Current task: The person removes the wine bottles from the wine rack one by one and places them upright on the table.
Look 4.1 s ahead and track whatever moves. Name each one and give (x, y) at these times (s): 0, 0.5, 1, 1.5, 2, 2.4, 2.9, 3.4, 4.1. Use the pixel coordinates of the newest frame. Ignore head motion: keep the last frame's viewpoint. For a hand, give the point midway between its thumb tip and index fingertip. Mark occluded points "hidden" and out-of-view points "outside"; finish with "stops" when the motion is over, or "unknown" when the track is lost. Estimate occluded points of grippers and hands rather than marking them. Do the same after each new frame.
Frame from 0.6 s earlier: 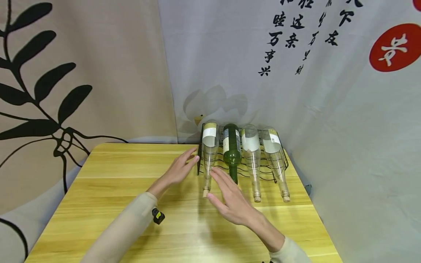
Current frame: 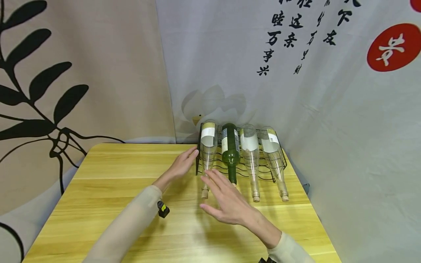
right hand: (197, 191) (197, 194) (199, 189) (205, 187) (201, 190) (201, 186) (201, 184) (200, 184) (199, 181)

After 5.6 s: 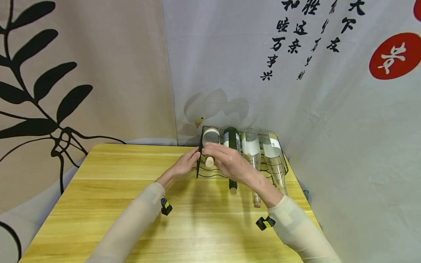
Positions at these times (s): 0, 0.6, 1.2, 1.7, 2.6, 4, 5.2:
clear corked wine bottle: (210, 142) (211, 139) (214, 138) (215, 140) (219, 147) (209, 180) (199, 190)
right hand: (207, 154) (210, 147) (212, 142) (216, 141) (226, 141) (210, 157) (197, 170)

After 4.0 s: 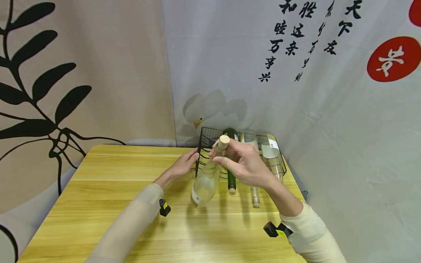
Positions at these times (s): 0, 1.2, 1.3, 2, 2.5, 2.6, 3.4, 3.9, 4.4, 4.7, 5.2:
clear corked wine bottle: (208, 180) (199, 191) stops
right hand: (209, 157) (197, 170) (196, 171) (195, 171) (193, 168) (192, 168) (192, 166) (192, 163) (196, 163) (209, 162) (232, 157)

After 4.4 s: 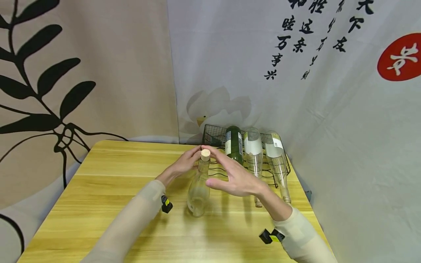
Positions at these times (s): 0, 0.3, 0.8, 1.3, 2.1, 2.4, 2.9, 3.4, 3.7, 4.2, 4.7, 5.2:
right hand: (199, 161) (212, 161) (235, 157) (256, 151) (282, 147) (285, 152) (285, 157) (283, 159) stops

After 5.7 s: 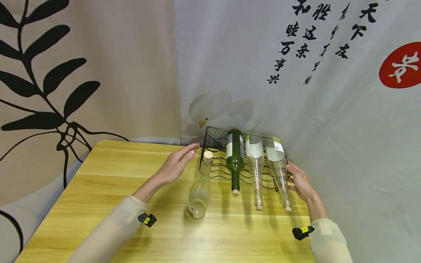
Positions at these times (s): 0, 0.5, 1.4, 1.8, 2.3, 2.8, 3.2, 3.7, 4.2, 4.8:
clear corked wine bottle: (201, 191) (201, 191) (201, 191) (201, 191) (200, 191) (200, 191) (198, 187) (186, 178) (167, 169) (147, 159)
left hand: (193, 147) (195, 156) (205, 169) (206, 170) (206, 170) (207, 168) (202, 165) (187, 155) (165, 145) (143, 134)

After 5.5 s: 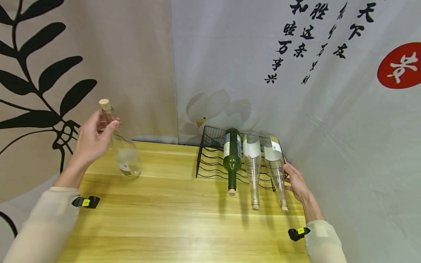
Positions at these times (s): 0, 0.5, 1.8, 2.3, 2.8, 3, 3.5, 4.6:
clear corked wine bottle: (124, 147) (109, 139) (101, 131) stops
left hand: (114, 119) (97, 110) (89, 101) (89, 100) (89, 99) (90, 100) (87, 99) (87, 114)

